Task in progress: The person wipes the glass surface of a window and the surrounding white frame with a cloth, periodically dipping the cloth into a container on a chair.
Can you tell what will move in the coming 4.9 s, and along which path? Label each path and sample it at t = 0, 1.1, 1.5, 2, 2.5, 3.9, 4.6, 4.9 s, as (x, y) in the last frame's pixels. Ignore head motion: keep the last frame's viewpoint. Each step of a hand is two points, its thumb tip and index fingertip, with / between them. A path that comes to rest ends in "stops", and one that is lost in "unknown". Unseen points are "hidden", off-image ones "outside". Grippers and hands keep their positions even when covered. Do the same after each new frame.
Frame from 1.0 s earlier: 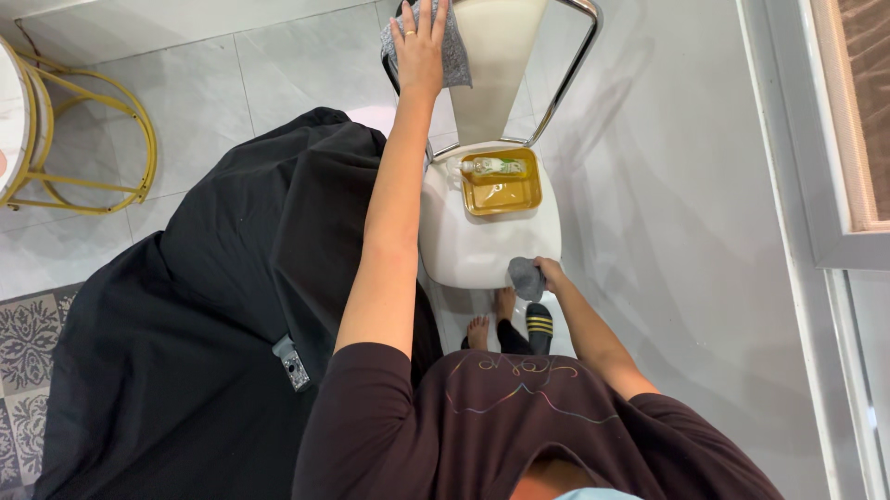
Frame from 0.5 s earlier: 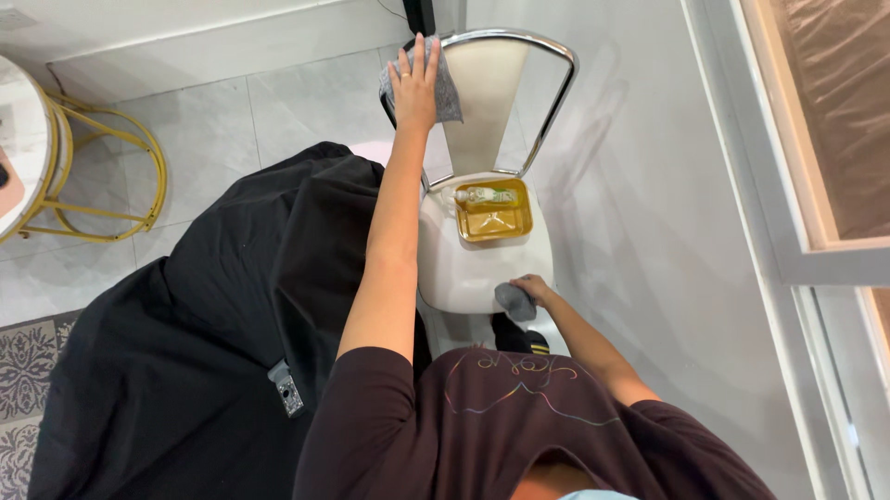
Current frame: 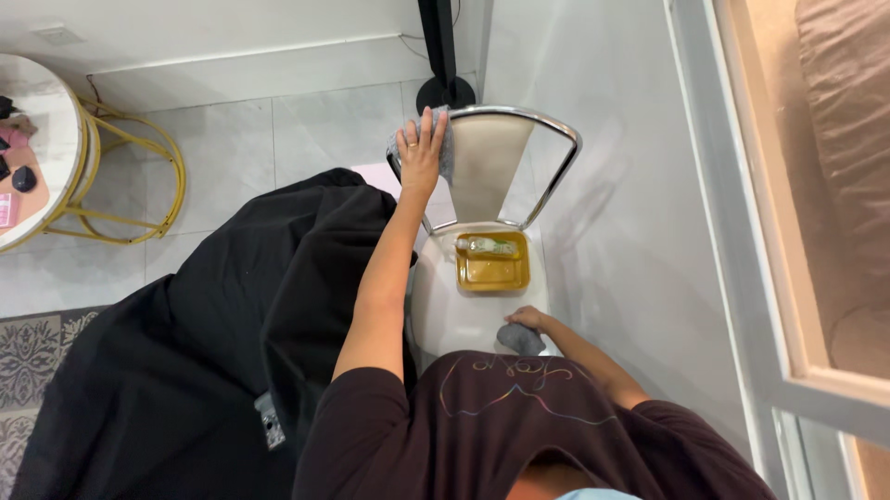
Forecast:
plain dark grey cloth: (519, 337) (524, 338) (530, 364) (520, 387) (533, 402) (519, 386) (504, 279) (509, 310)
right hand: (487, 316)/(494, 322) (494, 318)/(501, 322) (496, 338)/(503, 341) (490, 360)/(498, 363) (517, 369)/(520, 368) (507, 346)/(508, 349) (514, 254)/(501, 251) (518, 295)/(502, 280)

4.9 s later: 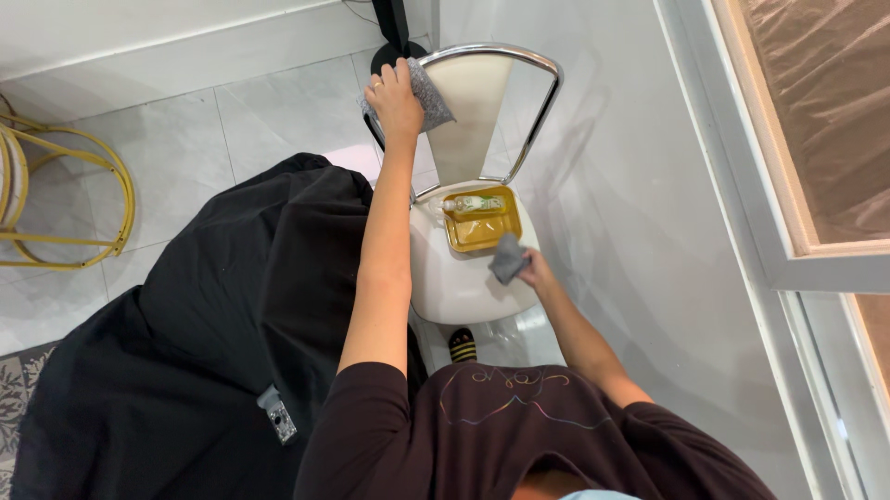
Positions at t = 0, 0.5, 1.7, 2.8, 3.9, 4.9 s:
white chair with chrome frame: (470, 193) (471, 201) (502, 271) (483, 340) stops
speckled grey cloth: (414, 97) (413, 105) (433, 169) (420, 252) (451, 280) (448, 291)
plain dark grey cloth: (508, 258) (519, 286) (548, 368) (516, 415) (505, 394) (490, 383)
yellow plastic container: (481, 219) (485, 227) (511, 294) (492, 354) (489, 367) (489, 367)
small clear spray bottle: (473, 204) (477, 210) (506, 277) (487, 346) (482, 364) (482, 364)
left hand: (404, 95)/(401, 58) (409, 102)/(400, 70) (437, 169)/(445, 156) (424, 276)/(429, 271) (463, 323)/(486, 316) (476, 382)/(478, 365)
right hand: (515, 241)/(496, 230) (522, 267)/(514, 261) (552, 352)/(555, 345) (518, 405)/(521, 395) (513, 392)/(512, 382) (503, 390)/(490, 368)

